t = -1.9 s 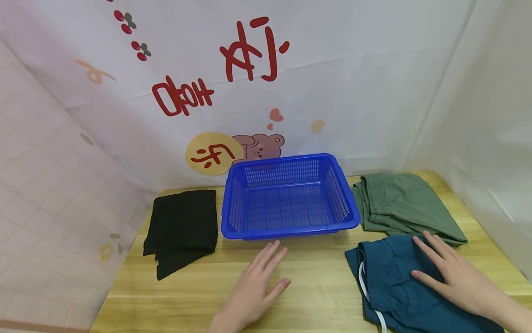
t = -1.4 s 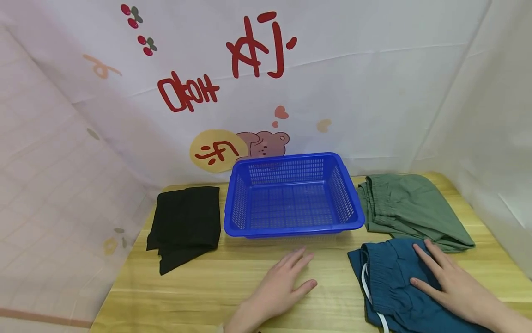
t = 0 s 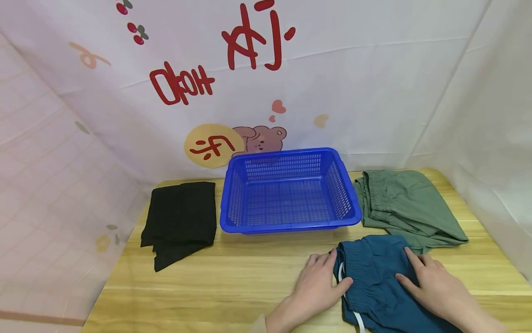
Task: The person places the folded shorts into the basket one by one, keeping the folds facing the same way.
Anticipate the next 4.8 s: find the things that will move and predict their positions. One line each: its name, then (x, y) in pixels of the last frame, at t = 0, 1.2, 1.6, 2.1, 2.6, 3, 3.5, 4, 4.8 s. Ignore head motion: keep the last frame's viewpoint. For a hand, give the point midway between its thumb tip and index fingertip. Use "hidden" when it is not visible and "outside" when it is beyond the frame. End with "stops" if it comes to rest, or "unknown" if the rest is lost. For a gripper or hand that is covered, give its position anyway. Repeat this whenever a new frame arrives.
teal shorts with white drawstring: (395, 285) (323, 279) (321, 277) (322, 280) (321, 280) (316, 277) (312, 268) (318, 252) (319, 252)
left hand: (345, 265) (289, 253) (280, 257) (286, 257) (286, 256) (280, 256) (275, 251) (273, 232) (270, 230)
right hand: (404, 265) (332, 261) (337, 255) (338, 267) (337, 264) (332, 265) (336, 250) (350, 236) (351, 228)

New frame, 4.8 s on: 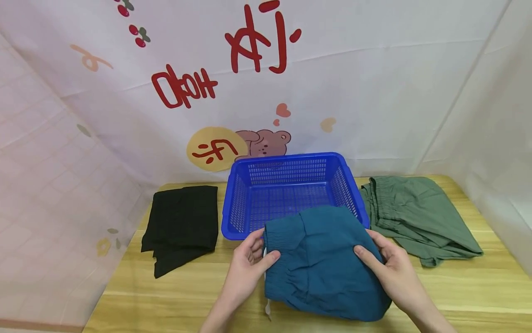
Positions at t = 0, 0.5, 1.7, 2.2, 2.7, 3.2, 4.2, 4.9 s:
teal shorts with white drawstring: (324, 264) (317, 250) (299, 163) (294, 167) (294, 193) (296, 203) (296, 209) (299, 210)
left hand: (273, 239) (260, 230) (244, 155) (248, 155) (254, 179) (255, 190) (265, 190) (284, 196)
right hand: (357, 238) (348, 225) (327, 138) (317, 146) (313, 170) (313, 183) (314, 194) (321, 198)

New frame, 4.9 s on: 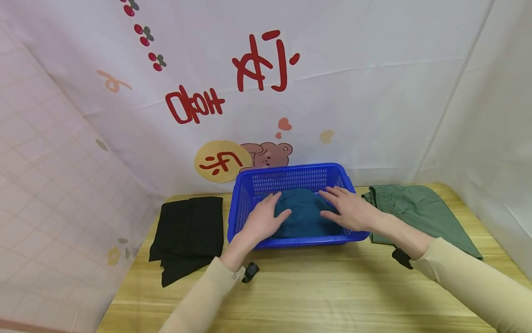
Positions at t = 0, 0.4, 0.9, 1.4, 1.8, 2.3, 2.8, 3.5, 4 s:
left hand: (287, 202) (298, 209) (317, 220) (336, 231) (354, 240) (373, 250) (388, 264) (396, 264) (391, 247)
right hand: (322, 203) (335, 213) (348, 222) (365, 225) (382, 230) (405, 231) (423, 232) (436, 231) (445, 220)

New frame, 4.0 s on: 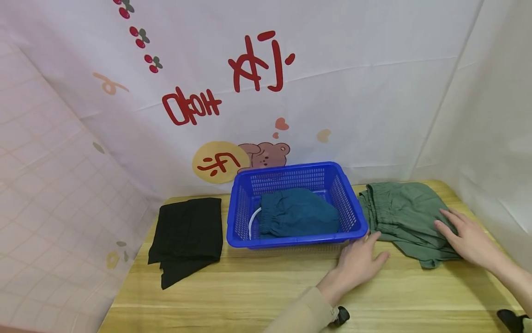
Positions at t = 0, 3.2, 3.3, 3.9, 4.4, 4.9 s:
green shorts: (411, 219) (408, 284) (400, 285) (370, 287) (343, 288) (326, 286)
left hand: (389, 243) (368, 260) (361, 264) (333, 272) (307, 271) (293, 275)
right hand: (442, 216) (428, 266) (420, 267) (389, 272) (364, 275) (349, 278)

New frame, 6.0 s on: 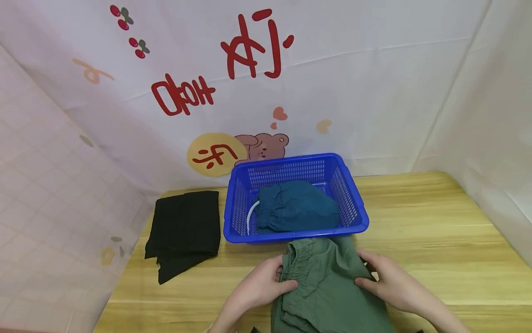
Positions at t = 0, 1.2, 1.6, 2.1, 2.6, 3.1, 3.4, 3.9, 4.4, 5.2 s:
green shorts: (327, 286) (331, 257) (333, 250) (316, 214) (297, 176) (288, 161) (289, 166) (294, 186) (296, 195) (295, 200)
left hand: (300, 278) (285, 256) (280, 256) (267, 226) (252, 186) (249, 167) (251, 168) (255, 175) (259, 183) (262, 193)
right hand: (350, 275) (368, 244) (368, 238) (350, 201) (331, 159) (318, 145) (316, 151) (317, 164) (320, 171) (318, 184)

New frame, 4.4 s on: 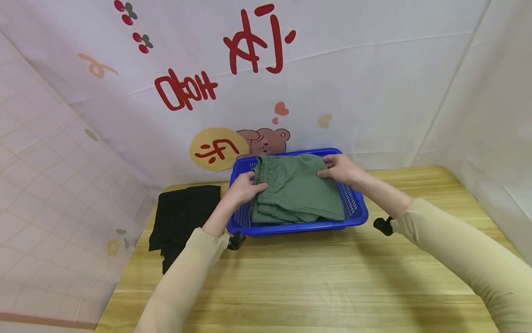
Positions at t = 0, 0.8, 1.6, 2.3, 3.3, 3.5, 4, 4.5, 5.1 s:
left hand: (260, 178) (263, 188) (270, 191) (271, 196) (261, 197) (256, 202) (235, 205) (218, 206) (213, 215)
right hand: (321, 166) (319, 179) (320, 198) (321, 200) (298, 206) (293, 209) (286, 215) (270, 225) (244, 243)

